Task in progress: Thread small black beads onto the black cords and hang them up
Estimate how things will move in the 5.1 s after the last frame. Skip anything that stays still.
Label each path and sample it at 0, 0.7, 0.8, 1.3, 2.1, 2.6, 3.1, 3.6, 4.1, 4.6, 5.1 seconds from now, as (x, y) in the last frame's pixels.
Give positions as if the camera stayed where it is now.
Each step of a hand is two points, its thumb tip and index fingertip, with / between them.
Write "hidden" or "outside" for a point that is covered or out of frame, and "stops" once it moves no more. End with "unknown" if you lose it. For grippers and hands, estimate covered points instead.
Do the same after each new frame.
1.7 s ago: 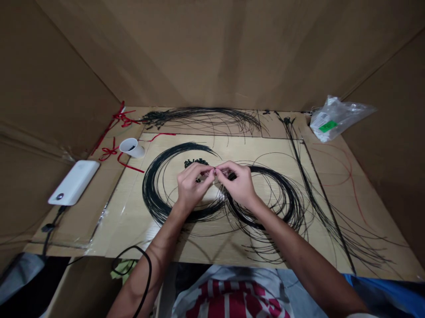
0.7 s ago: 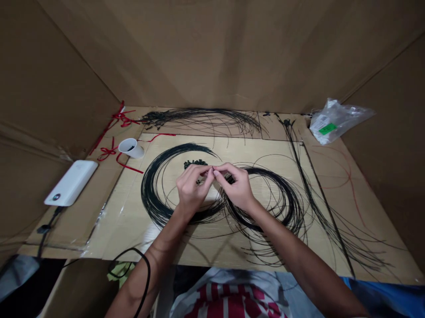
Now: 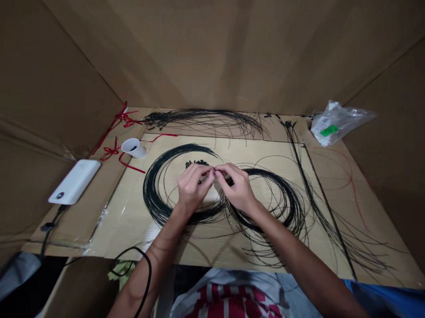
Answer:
thin black cord with beaded end: (216, 170) (215, 167) (213, 167) (212, 165) (215, 170) (211, 172) (207, 172) (212, 173) (210, 170) (211, 169) (212, 173)
left hand: (213, 173)/(214, 172) (210, 170)/(212, 169) (205, 167)/(207, 166) (192, 159)/(189, 154) (216, 170)/(211, 169) (211, 165)/(204, 168) (201, 160)/(199, 163) (212, 167)/(208, 168) (206, 163)/(203, 164) (206, 163)/(203, 163) (211, 167)/(206, 164)
right hand: (218, 173)/(213, 174) (220, 171)/(214, 168) (223, 170)/(216, 167) (220, 170)/(217, 172) (217, 174)/(215, 177) (214, 177)/(214, 182) (212, 178)/(210, 181) stops

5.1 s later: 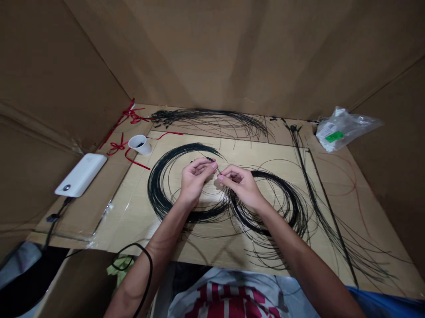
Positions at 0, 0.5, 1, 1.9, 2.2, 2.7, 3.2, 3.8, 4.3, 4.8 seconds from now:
thin black cord with beaded end: (218, 172) (217, 171) (220, 170) (223, 166) (223, 163) (225, 166) (221, 168) (218, 169) stops
left hand: (217, 166)/(212, 163) (211, 161)/(205, 159) (220, 166)/(212, 160) (223, 168)/(219, 166) (221, 167)/(218, 165) (226, 175)/(223, 167) (222, 169)/(216, 169) (221, 169)/(212, 163) (217, 166)/(210, 158) (218, 166)/(210, 158)
right hand: (217, 177)/(221, 180) (217, 178)/(220, 178) (220, 171)/(220, 175) (226, 168)/(226, 168) (227, 167)/(226, 166) (226, 168)/(225, 168) (227, 167)/(224, 169) (218, 175)/(222, 171) stops

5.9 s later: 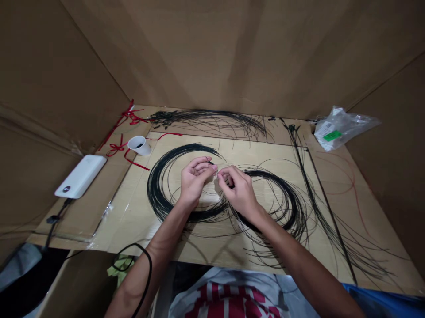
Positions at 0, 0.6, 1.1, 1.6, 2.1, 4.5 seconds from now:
thin black cord with beaded end: (217, 171) (215, 173) (214, 174) (210, 177) (214, 166) (207, 108)
left hand: (218, 168)/(210, 160) (216, 164)/(214, 164) (213, 162)/(212, 163) (209, 160)/(207, 159) (211, 152)/(208, 152) (156, 109)/(150, 109)
right hand: (222, 177)/(220, 180) (219, 178)/(217, 181) (218, 183)/(217, 186) (216, 188)/(217, 191) (219, 169)/(216, 180) (259, 116)/(261, 106)

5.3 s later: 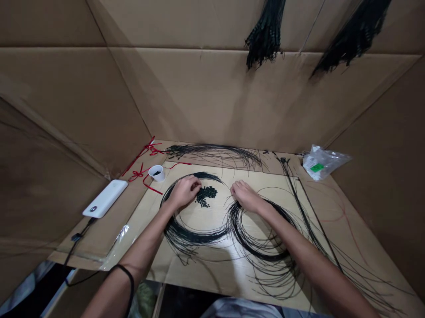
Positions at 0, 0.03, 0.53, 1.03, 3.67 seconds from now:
thin black cord: hidden hidden (224, 191) (217, 163) (424, 228)
left hand: (199, 186)/(200, 187) (199, 187)/(200, 188) (195, 179)/(196, 180) (177, 162)/(177, 161) outside
right hand: (235, 192)/(233, 196) (235, 192)/(233, 196) (232, 193)/(230, 197) (252, 166)/(251, 168) unknown

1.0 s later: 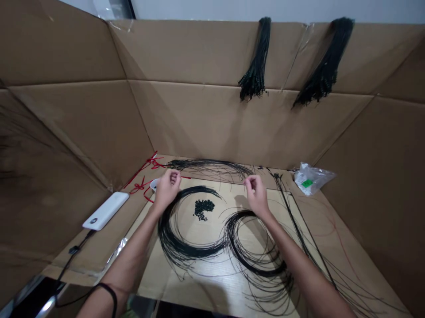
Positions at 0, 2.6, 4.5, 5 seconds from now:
thin black cord: (216, 178) (385, 234) (304, 226) (266, 241)
left hand: (180, 176)/(180, 175) outside (277, 223)/(274, 225) (258, 244)/(252, 245)

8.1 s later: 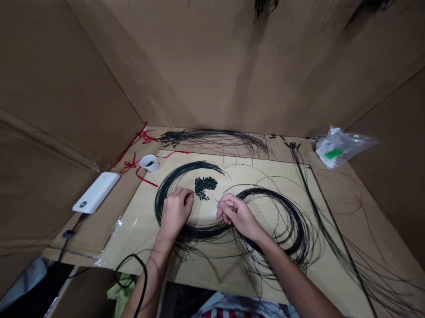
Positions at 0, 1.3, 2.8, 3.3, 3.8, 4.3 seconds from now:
thin black cord: (218, 202) (228, 195) stops
small black bead: (194, 193) (224, 191) (227, 194) stops
left hand: (193, 195)/(195, 197) (225, 193)/(224, 191) (228, 198)/(226, 194) stops
right hand: (219, 202)/(221, 208) (229, 199)/(230, 202) (230, 201)/(232, 203) (229, 201)/(230, 205) stops

